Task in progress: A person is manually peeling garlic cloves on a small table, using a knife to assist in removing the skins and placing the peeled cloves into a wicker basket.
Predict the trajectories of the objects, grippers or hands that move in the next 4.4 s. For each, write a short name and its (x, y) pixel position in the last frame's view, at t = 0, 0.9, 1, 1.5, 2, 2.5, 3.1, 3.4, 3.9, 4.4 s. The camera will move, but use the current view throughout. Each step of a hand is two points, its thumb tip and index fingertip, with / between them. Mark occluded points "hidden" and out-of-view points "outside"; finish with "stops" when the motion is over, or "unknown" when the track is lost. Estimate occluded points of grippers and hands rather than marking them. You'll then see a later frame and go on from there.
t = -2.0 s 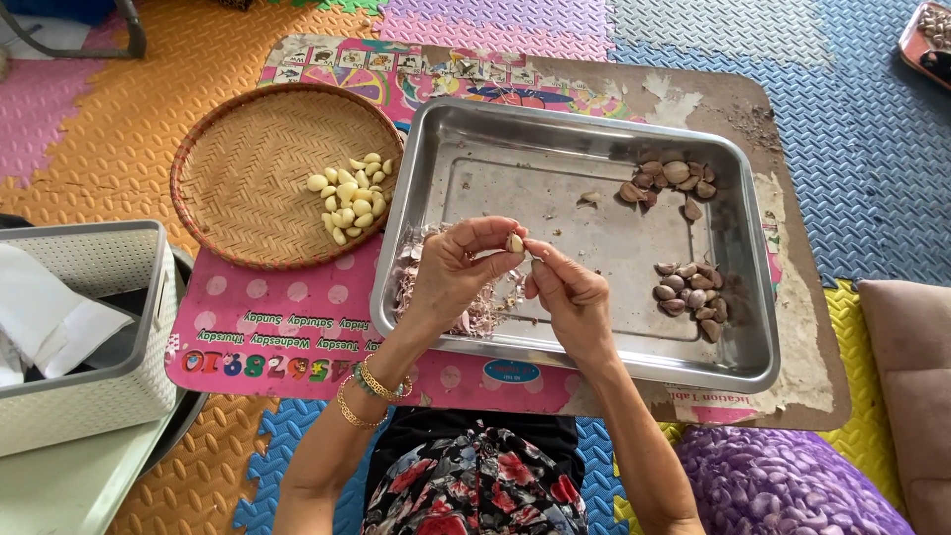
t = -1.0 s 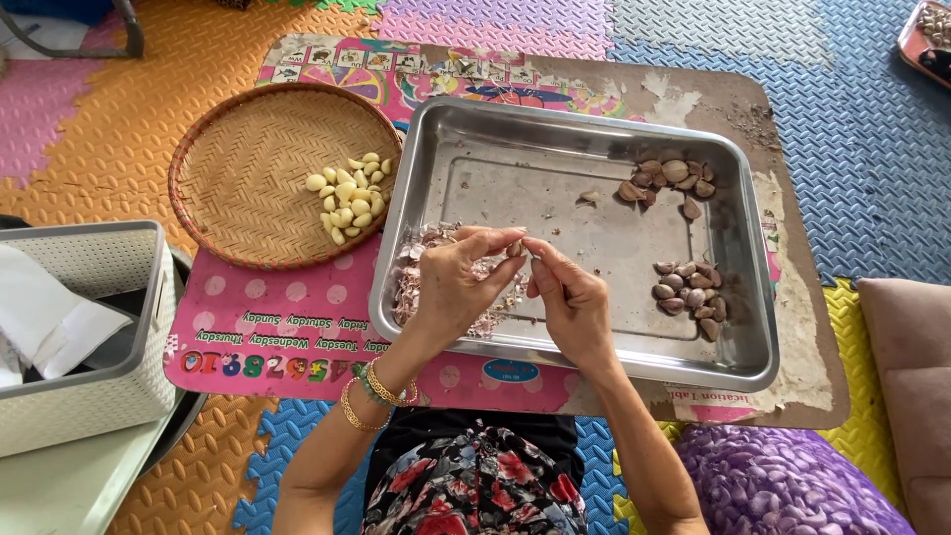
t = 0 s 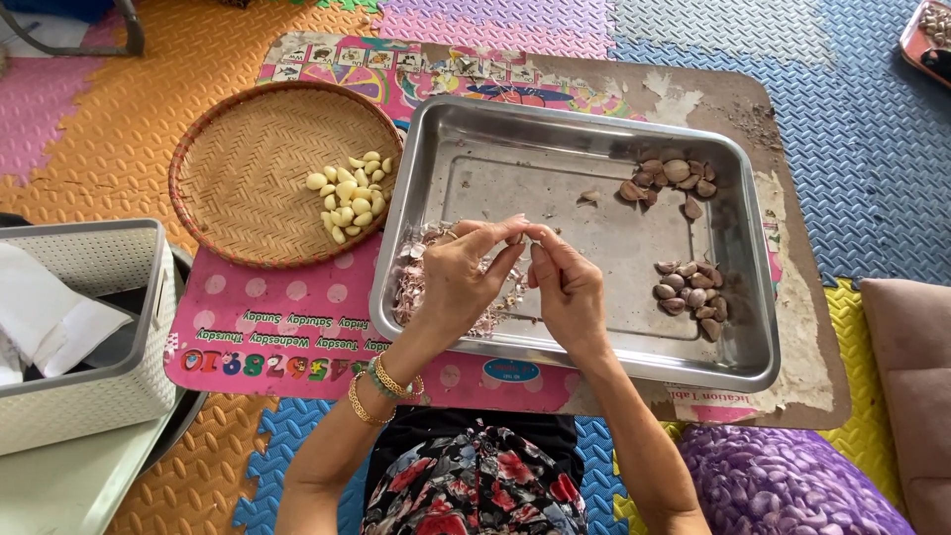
left hand: (524, 245)/(527, 225) (510, 230)/(516, 210) (509, 231)/(516, 211) (506, 225)/(506, 206) (504, 224)/(509, 209) (513, 229)/(509, 212) stops
right hand: (537, 250)/(523, 225) (541, 234)/(529, 217) (542, 235)/(530, 218) (540, 239)/(528, 220) (541, 241)/(530, 213) (542, 241)/(535, 204) (535, 247)/(525, 215) (535, 244)/(525, 218) (537, 242)/(526, 218) (547, 245)/(536, 208)

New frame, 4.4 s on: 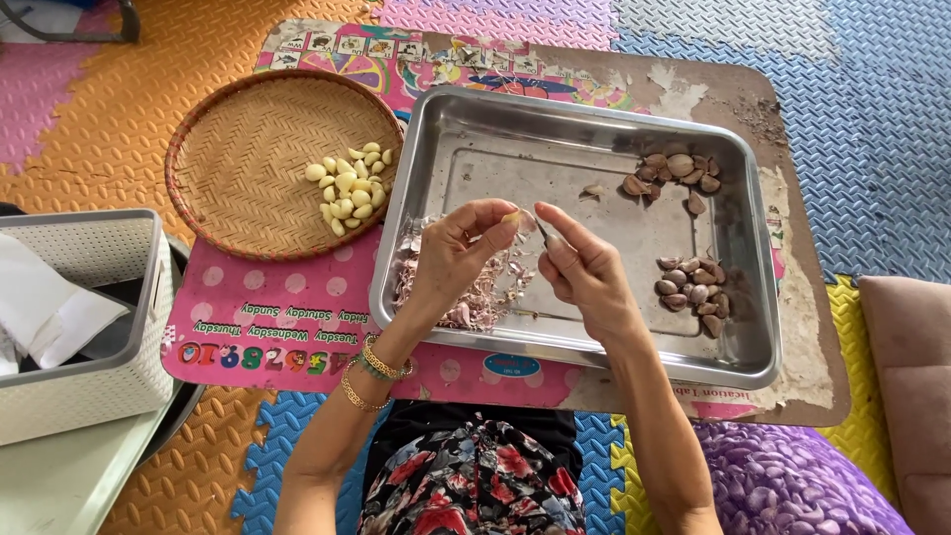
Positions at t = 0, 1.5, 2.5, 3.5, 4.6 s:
small black-handled knife: (548, 233) (565, 292) (565, 293) (572, 286) (574, 288)
left hand: (515, 225)/(513, 210) (517, 234)/(518, 226) (518, 221)/(516, 213) (503, 218)/(517, 202) (518, 244)/(510, 220)
right hand: (553, 241)/(542, 204) (551, 239)/(536, 217) (546, 231)/(536, 211) (559, 222)/(540, 201) (560, 228)/(544, 212)

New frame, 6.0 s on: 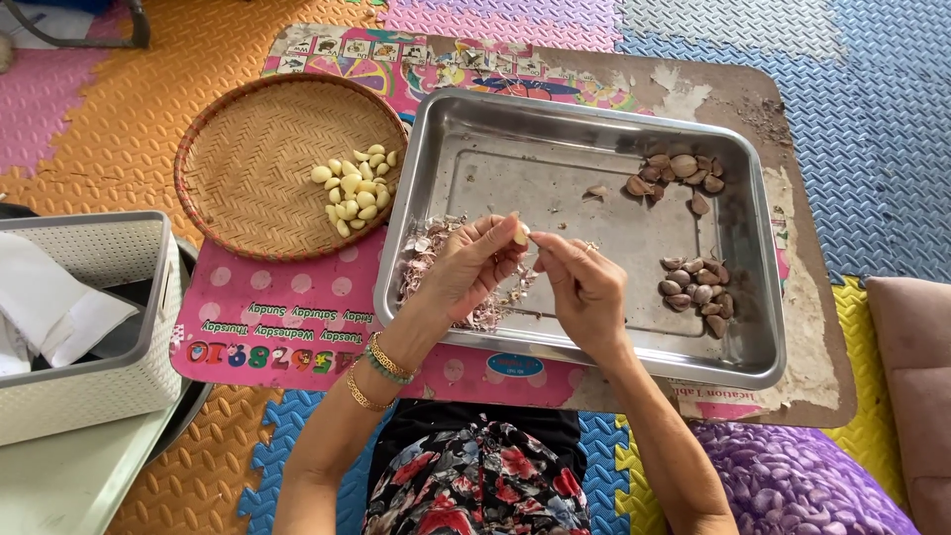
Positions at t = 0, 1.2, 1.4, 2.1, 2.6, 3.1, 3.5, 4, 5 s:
small black-handled knife: hidden hidden (561, 267) (734, 201) (588, 196) (590, 223) (587, 245) (612, 268) (597, 256)
plump garlic clove: (520, 233) (363, 181) hidden hidden hidden hidden hidden hidden hidden
small pale garlic clove: (596, 192) (596, 192) (596, 192) (596, 192) (579, 199) (553, 223) (545, 231) (555, 228) (540, 240)
left hand: (507, 217)/(512, 230) (375, 193)/(377, 175) (372, 207)/(364, 177) (406, 181)/(403, 162) (511, 232)/(520, 217) (540, 218)/(548, 217) (529, 234)/(535, 217) (549, 244)/(553, 216) (534, 228)/(530, 224)
right hand: (546, 252)/(533, 233) (548, 252)/(550, 240) (541, 272)/(546, 251) (701, 194)/(696, 194) (571, 206)/(575, 200) (547, 230)/(553, 220) (558, 233)/(559, 228) (569, 220)/(573, 225) (541, 255)/(548, 238)

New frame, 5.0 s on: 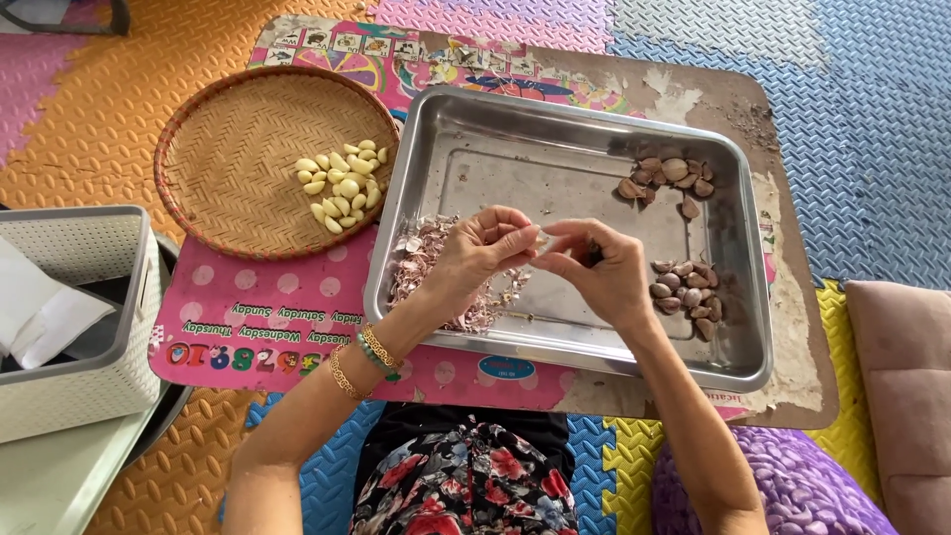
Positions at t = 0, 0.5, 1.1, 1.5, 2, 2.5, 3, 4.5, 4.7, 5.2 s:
small black-handled knife: (594, 256) (598, 275) (599, 283) (614, 275) (586, 245) (582, 265) (576, 250) (584, 251) (591, 240) (587, 256)
small pale garlic clove: (541, 239) (541, 248) (550, 245) (532, 232) (530, 232) (518, 227) (540, 248) (535, 262) (538, 262) (523, 238)
left hand: (532, 228)/(528, 223) (534, 231)/(532, 236) (549, 256)/(554, 235) (523, 242)/(531, 227) (524, 236)/(527, 224) (514, 228)/(516, 207) (531, 245)/(536, 237) (532, 273)/(538, 258) (530, 272)/(538, 256) (526, 243)/(521, 226)
right hand: (539, 254)/(547, 237) (554, 238)/(556, 250) (564, 231)/(563, 253) (580, 218)/(586, 249) (563, 242)/(557, 241) (558, 249)/(559, 208) (543, 250)/(546, 243) (567, 237)/(566, 234) (562, 225)/(576, 238) (542, 254)/(545, 232)

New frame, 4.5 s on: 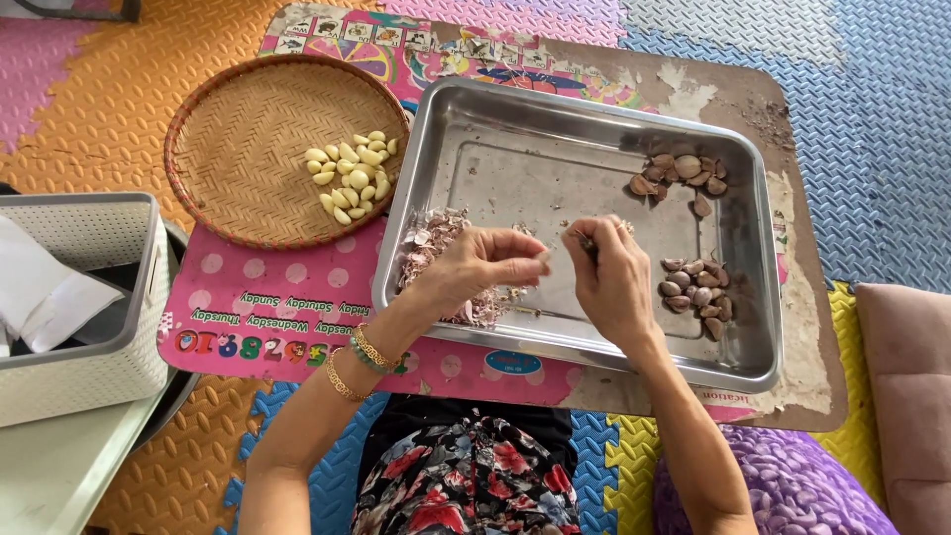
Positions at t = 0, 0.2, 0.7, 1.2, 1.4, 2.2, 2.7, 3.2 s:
small black-handled knife: (591, 250) (599, 239) (594, 255) (584, 254) (583, 254) (585, 254) (577, 282) (581, 290)
small pale garlic clove: (542, 260) (545, 260) (530, 236) (540, 252) (538, 256) (525, 240) (521, 231) (519, 222)
left hand: (539, 271)/(545, 256) (536, 270)/(545, 254) (533, 241)/(528, 223) (529, 249)/(530, 242) (524, 250)/(529, 247) (526, 251)/(524, 227) (523, 241)/(519, 217) (520, 232)/(519, 210)
right hand: (574, 235)/(574, 232) (570, 223)/(584, 236) (549, 252)/(552, 230) (547, 248)/(549, 247) (546, 249)/(549, 249) (546, 262)/(563, 227) (560, 257)/(546, 221) (576, 242)/(553, 220)

